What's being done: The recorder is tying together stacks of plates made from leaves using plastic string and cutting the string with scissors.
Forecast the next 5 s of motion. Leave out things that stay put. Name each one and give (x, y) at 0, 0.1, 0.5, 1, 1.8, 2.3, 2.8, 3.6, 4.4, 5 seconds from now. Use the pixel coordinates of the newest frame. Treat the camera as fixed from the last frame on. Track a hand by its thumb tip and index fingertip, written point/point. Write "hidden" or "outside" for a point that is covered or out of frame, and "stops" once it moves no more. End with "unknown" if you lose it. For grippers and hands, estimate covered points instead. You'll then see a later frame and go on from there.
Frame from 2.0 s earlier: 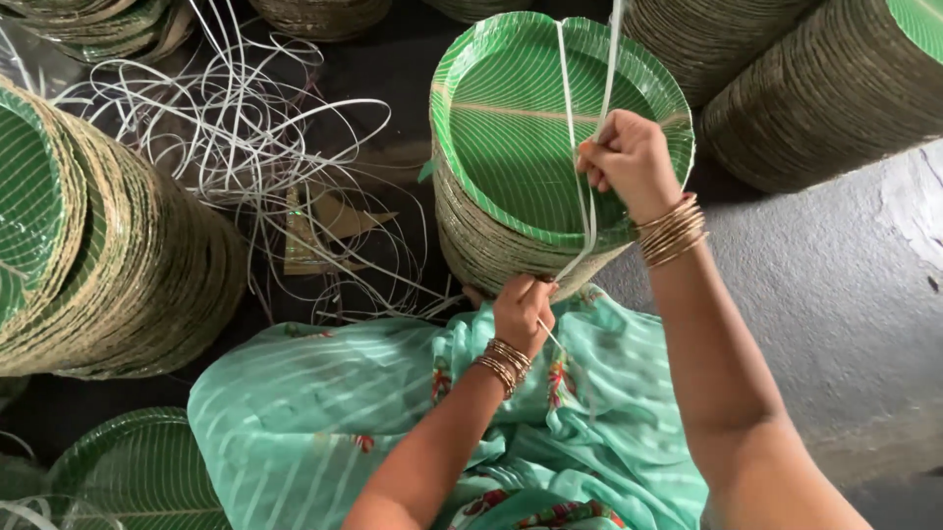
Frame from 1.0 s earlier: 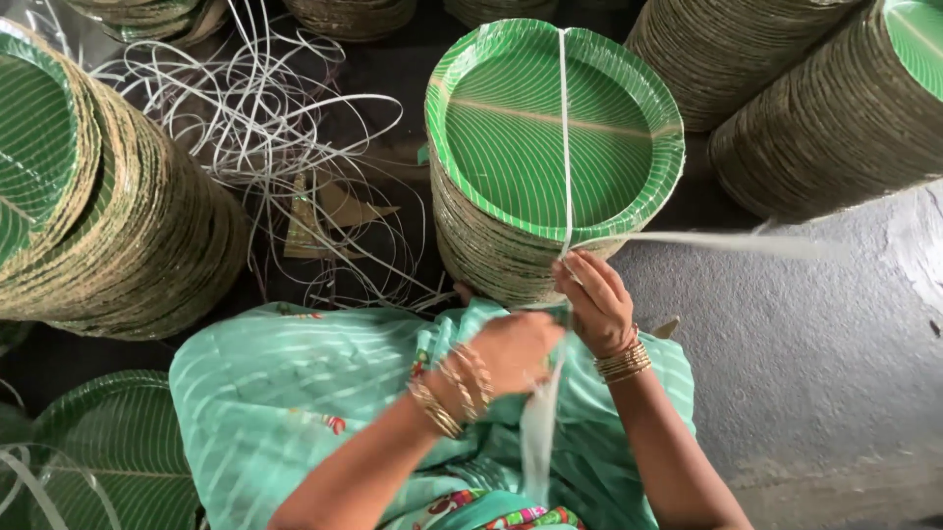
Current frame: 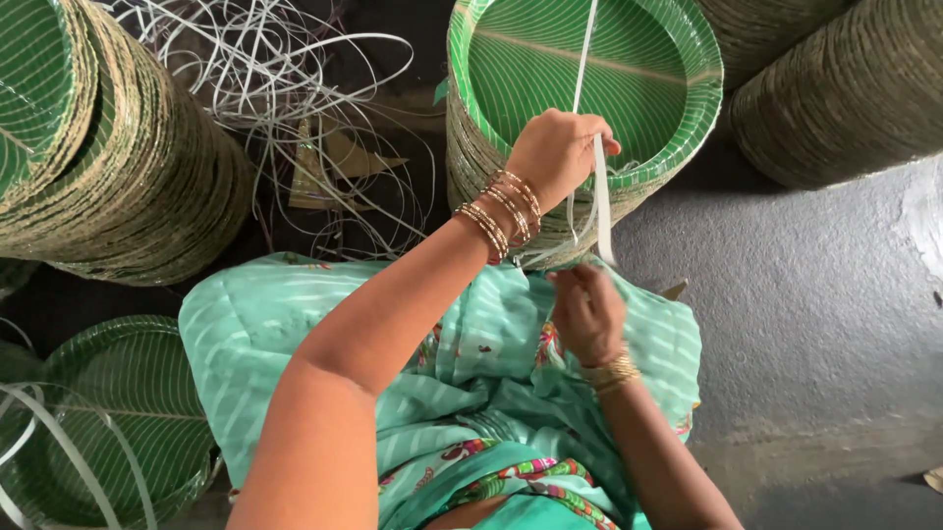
stack of green leaf plates: (578, 103) (578, 103) (578, 103) (578, 103) (578, 103) (578, 103) (578, 103) (577, 131) (589, 94) (589, 94)
white plastic string: (578, 221) (574, 228) (574, 230) (577, 225) (574, 204) (570, 160) (566, 168) (569, 192) (560, 168) (579, 156)
left hand: (603, 135)/(613, 142) (601, 135)/(610, 142) (604, 138)/(612, 151) (605, 135)/(613, 143) (590, 105)/(608, 101) (575, 209)/(591, 179) (573, 225)/(592, 205) (581, 229)/(586, 225) (569, 101)/(579, 132) (584, 215)/(575, 211)
right hand: (555, 274)/(563, 268) (530, 269)/(549, 268) (533, 272)/(542, 274) (565, 313)/(562, 307) (573, 271)/(563, 286) (588, 239)/(572, 248) (663, 21)/(650, 7) (637, 30)/(655, 1) (564, 256)/(555, 255) (554, 246)/(550, 242)

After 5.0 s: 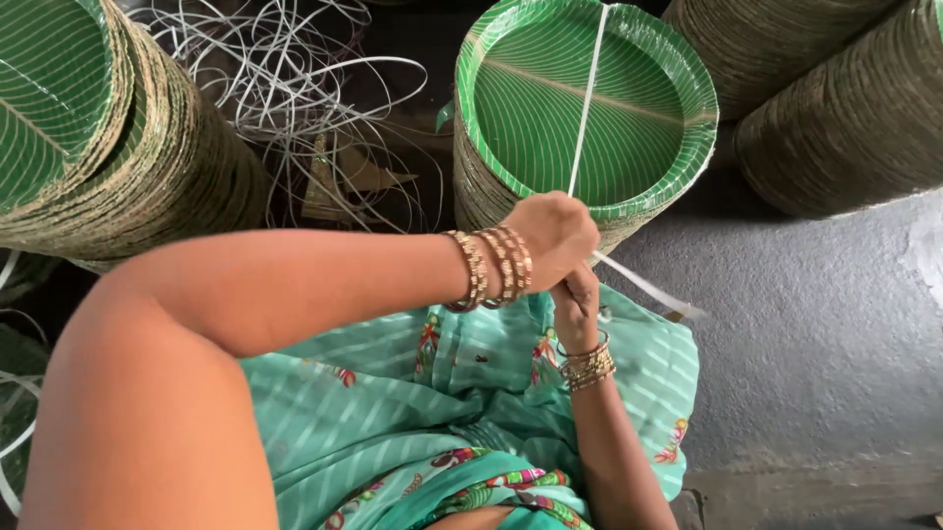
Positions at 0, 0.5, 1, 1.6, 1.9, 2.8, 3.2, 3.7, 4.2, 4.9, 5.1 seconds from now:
white plastic string: (573, 188) (576, 212) (584, 222) (561, 235) (556, 255) (538, 242) (567, 247) (590, 244) (594, 224) (604, 241) (606, 242)
left hand: (578, 245)/(569, 241) (554, 206)/(548, 200) (577, 218)/(572, 206) (545, 217)/(548, 217) (548, 297)/(545, 288) (518, 206)/(551, 201) (540, 267)/(562, 249) (559, 258)/(564, 241) (587, 214)/(602, 222) (605, 212)/(615, 204) (608, 213)/(616, 201)
right hand: (549, 274)/(545, 270) (545, 281)/(540, 290) (555, 269)/(556, 276) (578, 278)/(557, 283) (530, 281)/(531, 277) (557, 288)/(545, 287) (623, 255)/(605, 264) (671, 223)/(657, 241) (675, 277)/(642, 287) (715, 275)/(691, 292) (744, 246)/(710, 270)

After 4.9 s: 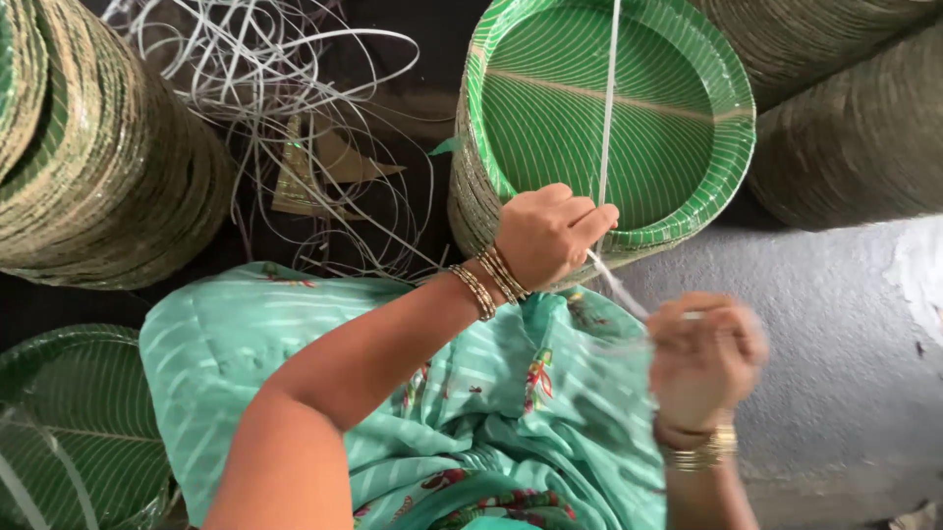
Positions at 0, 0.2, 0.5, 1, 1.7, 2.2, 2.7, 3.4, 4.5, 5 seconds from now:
white plastic string: (595, 256) (597, 259) (608, 254) (579, 249) (579, 234) (583, 218) (569, 231) (551, 246) (564, 240) (561, 244)
left hand: (598, 224)/(611, 216) (602, 225)/(612, 214) (600, 236)/(618, 228) (545, 277)/(587, 253) (576, 268)/(581, 257) (565, 264)/(572, 247) (554, 258)/(559, 244) (527, 270)/(527, 266) (503, 282)/(501, 279) (516, 352)/(525, 335)
right hand: (714, 304)/(686, 319) (752, 280)/(710, 302) (628, 270)/(615, 282) (596, 266)/(590, 281) (552, 112)/(559, 118) (602, 194)/(582, 167) (653, 213)/(648, 202) (586, 371)/(583, 374) (569, 386)/(563, 382) (553, 388)/(545, 385)

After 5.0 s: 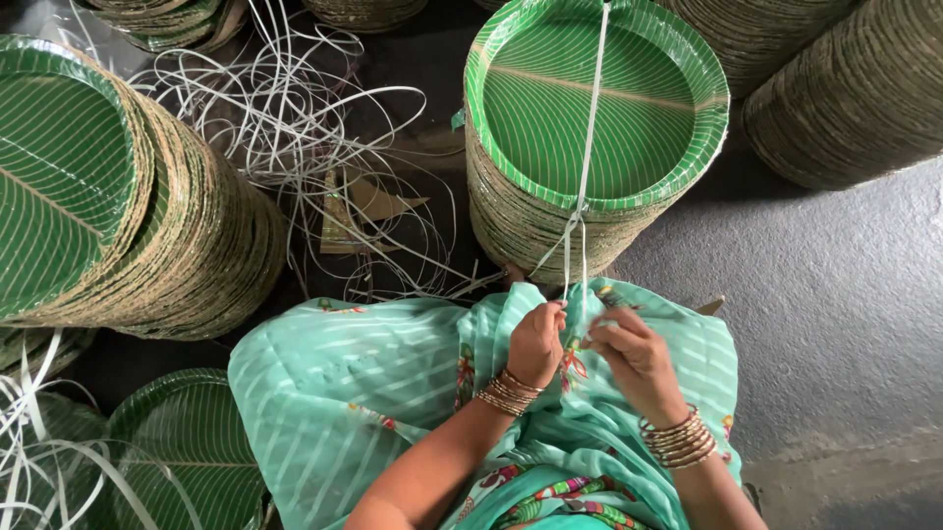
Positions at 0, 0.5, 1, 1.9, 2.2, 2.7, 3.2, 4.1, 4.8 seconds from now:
white plastic string: (578, 213) (577, 207) (574, 210) (574, 219) (569, 217) (573, 211) (557, 212) (553, 209) (563, 212)
left hand: (559, 325)/(564, 307) (534, 332)/(548, 294) (561, 246)/(551, 239) (564, 248)/(562, 251) (545, 246)/(539, 248) (543, 379)/(547, 372) (542, 242)/(546, 243) (542, 263)/(535, 267) (535, 257)/(550, 259)
right hand: (599, 343)/(591, 340) (574, 326)/(565, 323) (579, 325)/(567, 318) (584, 314)/(577, 307) (585, 314)/(579, 307) (570, 332)/(563, 333) (540, 342)/(537, 325) (558, 261)/(540, 244) (631, 296)/(618, 291)

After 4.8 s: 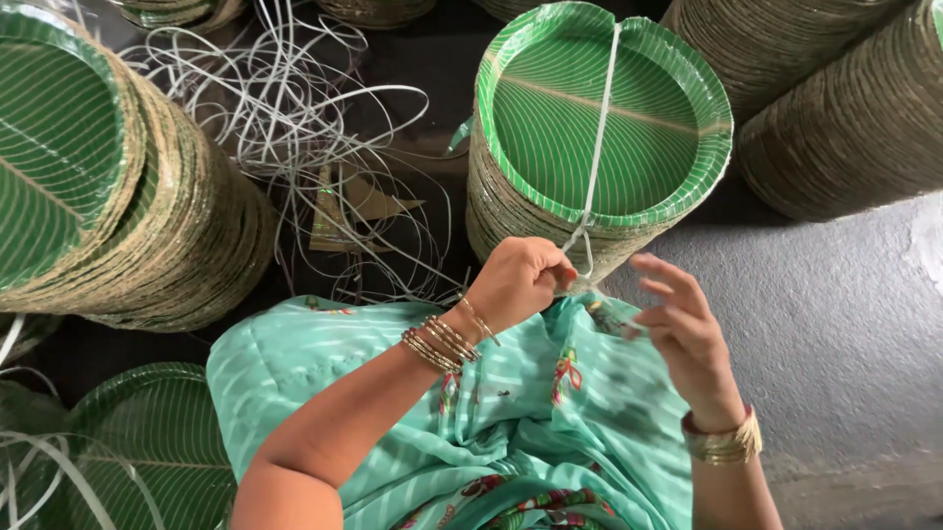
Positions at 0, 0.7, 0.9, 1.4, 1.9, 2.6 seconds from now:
stack of green leaf plates: (597, 140) (597, 140) (597, 140) (599, 195) (599, 190) (591, 152)
white plastic string: (584, 227) (591, 239) (587, 242) (594, 246) (591, 258) (584, 209)
left hand: (550, 271)/(565, 275) (511, 219)/(526, 240) (495, 213)/(492, 226) (610, 50)/(599, 49) (596, 50)/(594, 42) (578, 183)/(474, 161)
right hand: (649, 321)/(635, 315) (763, 240)/(736, 252) (722, 234)/(710, 244) (628, 64)/(626, 43) (651, 43)/(640, 36) (607, 278)/(619, 248)

